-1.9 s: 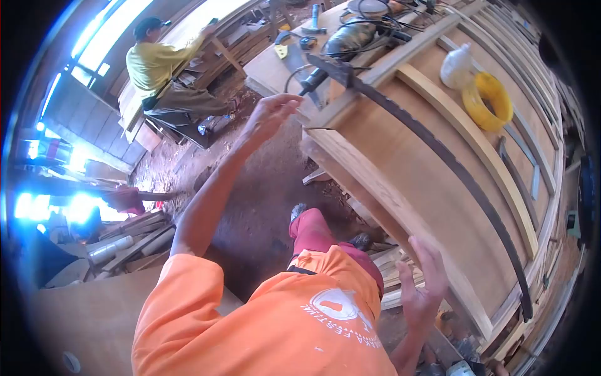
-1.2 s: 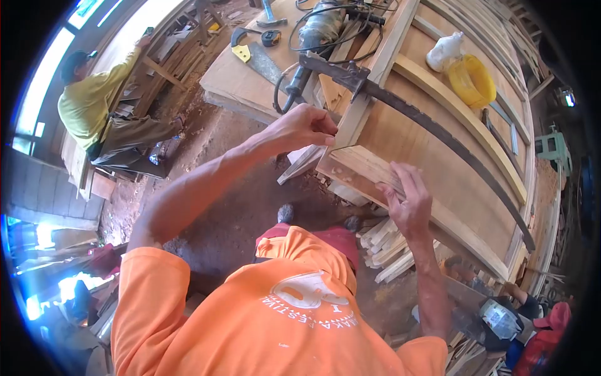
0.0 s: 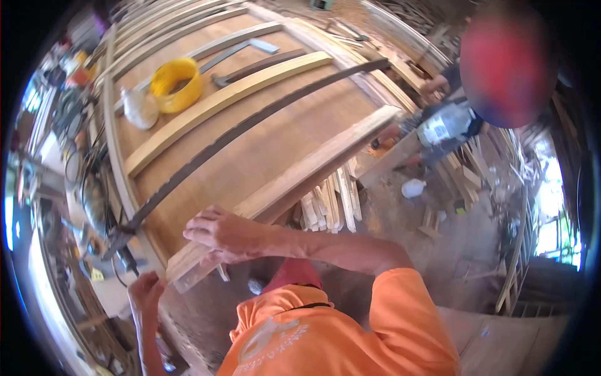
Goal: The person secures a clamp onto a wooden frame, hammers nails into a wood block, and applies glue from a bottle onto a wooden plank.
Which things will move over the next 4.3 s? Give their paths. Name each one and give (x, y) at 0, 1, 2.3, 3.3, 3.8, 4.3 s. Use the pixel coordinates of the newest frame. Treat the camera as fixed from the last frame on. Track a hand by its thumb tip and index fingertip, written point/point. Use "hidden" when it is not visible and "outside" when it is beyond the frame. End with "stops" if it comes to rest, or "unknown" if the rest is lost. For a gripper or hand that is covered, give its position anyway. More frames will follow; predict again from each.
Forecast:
wooden plank with mitred ends: (286, 186) (291, 184) (291, 186) (272, 184) stops
left hand: (162, 280)/(159, 272) (176, 286)/(163, 269) (173, 286)/(153, 267) (176, 159)/(146, 144) (237, 244)/(218, 248) (224, 215)/(201, 203)
right hand: (206, 257)/(192, 232) (286, 198)/(277, 174) (323, 169)/(328, 143) (216, 45)/(210, 46) (163, 80)/(163, 81) (169, 65)/(172, 67)

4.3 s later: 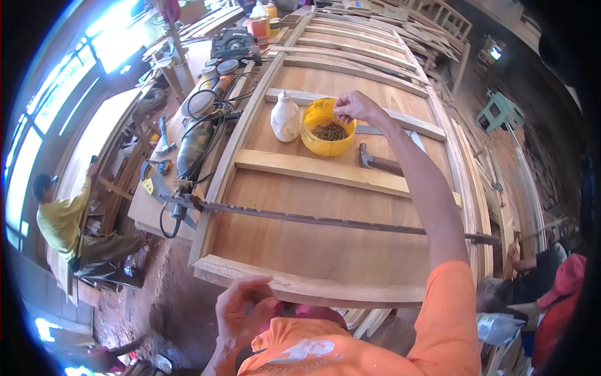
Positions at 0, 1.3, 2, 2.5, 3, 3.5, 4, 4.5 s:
wooden plank with mitred ends: (324, 290) (324, 290) (336, 295) (344, 288) (346, 292) (367, 298) (330, 285) (316, 274)
small metal nail: (338, 118) hidden (397, 276) (400, 279) (403, 281) (406, 283) hidden hidden
small metal nail: hidden hidden hidden hidden (324, 117) (365, 176) (427, 300) (439, 278)
left hand: (272, 296)/(264, 275) (424, 309)/(424, 294) (332, 132)/(330, 129) (333, 131)/(331, 123) (342, 107)/(341, 114) (371, 165)/(373, 152) (423, 305)/(428, 300) (442, 276)/(442, 273)
right hand: (335, 109)/(336, 113) (442, 306)/(439, 296) (385, 308)/(397, 287) (382, 306)/(396, 283) (378, 306)/(389, 281) (372, 312)/(384, 294) (316, 302)/(322, 292) (304, 292)/(306, 276)

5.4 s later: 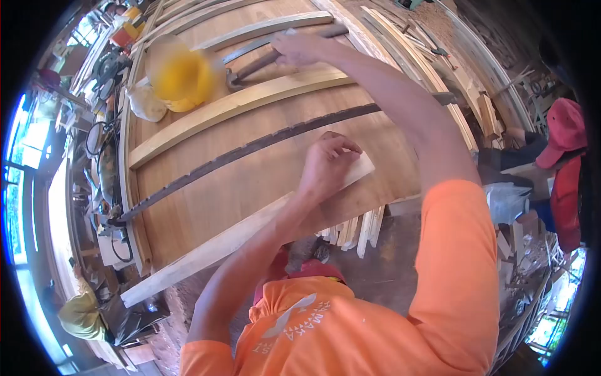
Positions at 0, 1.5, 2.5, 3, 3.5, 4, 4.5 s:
wooden plank with mitred ends: (254, 227) (250, 230) (247, 228) (245, 231) (205, 254) (229, 241) (276, 254)
claw hammer with wooden handle: (280, 54) (414, 171) (405, 170) (407, 172) (423, 162) (397, 156) (394, 146)
small metal nail: (355, 152) (365, 160) hidden hidden hidden hidden hidden
left hand: (356, 149)/(356, 147) (366, 161)/(364, 154) (335, 139)/(344, 125) (335, 144)/(342, 129) (283, 213)/(263, 192) (223, 277)/(203, 256) (341, 268)/(332, 235)
right hand: (279, 58)/(283, 47) (434, 220)/(433, 189) (427, 218)/(419, 184) (427, 220)/(421, 189) (421, 212)/(414, 183) (394, 187)/(390, 156) (394, 261)/(399, 227)

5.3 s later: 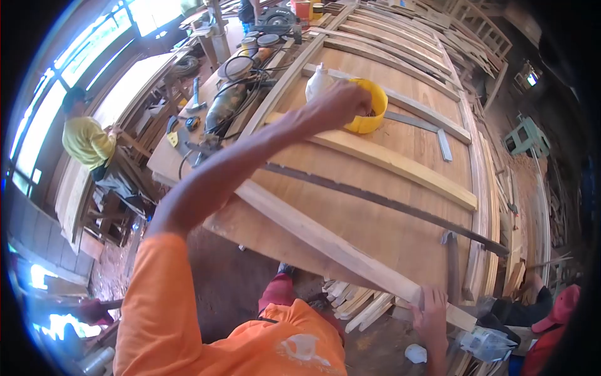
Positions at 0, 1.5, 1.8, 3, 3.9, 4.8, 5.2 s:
wooden plank with mitred ends: (343, 254) (331, 245) (336, 253) (340, 269) (307, 262) (319, 256) (319, 255)
claw hammer with wooden handle: (453, 268) (453, 268) (458, 257) (446, 266) (386, 277) stops
small metal nail: hidden hidden (223, 177) hidden hidden (240, 196) (240, 195)
left hand: (360, 112)/(367, 107) (270, 109)/(273, 104) (223, 175)/(224, 171) (329, 239)/(329, 231) (294, 212)/(294, 210) (237, 190)/(239, 187) (238, 189)/(240, 187)
right hand: (408, 304)/(422, 285) (422, 298)/(431, 279) (448, 270)/(456, 259) (441, 273)/(448, 260) (367, 304)/(377, 284) stops

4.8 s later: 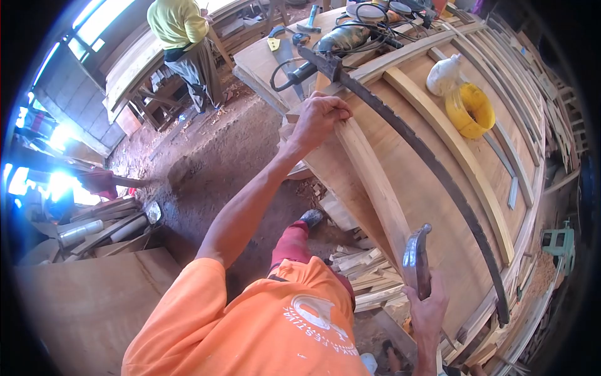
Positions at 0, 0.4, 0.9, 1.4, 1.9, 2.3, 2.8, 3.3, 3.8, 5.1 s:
wooden plank with mitred ends: (393, 218) (393, 217) (395, 218) (394, 222) (398, 224) (397, 225) (404, 230) (401, 223) (399, 223) (425, 294)
claw hammer with wooden handle: (420, 273) (421, 272) (394, 157) (369, 172) (364, 168) (385, 178) (409, 200) (376, 166) (381, 160) (450, 247)
left hand: (345, 111)/(348, 110) (347, 111)/(349, 110) (343, 113)/(343, 109) (342, 115)/(342, 111) (340, 118)/(341, 115) (341, 116)/(342, 112) (386, 177)/(388, 169) (391, 181)/(385, 170) (391, 176)/(385, 167) (382, 212)/(402, 190)
right hand: (405, 290)/(423, 273) (409, 286)/(426, 273) (386, 167)/(404, 127) (369, 172)/(384, 133) (360, 171)/(372, 129) (373, 192)/(396, 156) (394, 214)/(424, 181) (371, 175)/(384, 132) (373, 174)/(394, 135) (413, 302)/(437, 287)

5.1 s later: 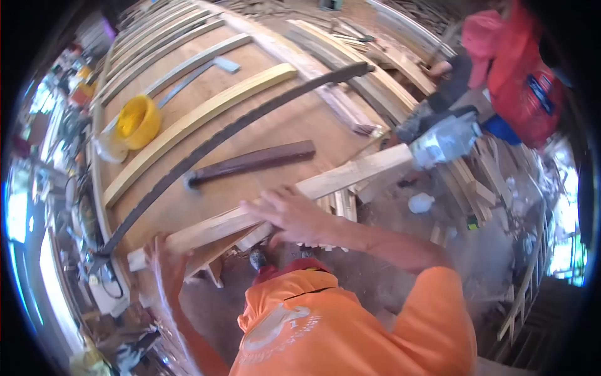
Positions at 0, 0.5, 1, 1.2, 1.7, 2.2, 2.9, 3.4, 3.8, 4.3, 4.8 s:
wooden plank with mitred ends: (272, 205) (146, 273) (103, 329) (104, 336) (123, 320) (172, 368) (252, 345) (233, 353) (237, 345) (238, 347) (236, 355)
white plastic glue bottle: (110, 147) (110, 147) (110, 147) (108, 144) (91, 132) (182, 94) (545, 199) outside outside (287, 373) outside
left hand: (187, 251)/(167, 233) (172, 298)/(133, 254) (130, 348)/(123, 347) (121, 357)/(123, 346) (155, 355)/(142, 341) outside/(185, 374) outside outside outside/(223, 373) outside/(222, 373) outside
right hand: (267, 229)/(249, 204) (171, 268)/(129, 254) (116, 130)/(105, 159) (110, 137)/(95, 161) (91, 125)/(85, 126) (184, 93)/(172, 86) (568, 261)/(569, 182) outside outside outside outside

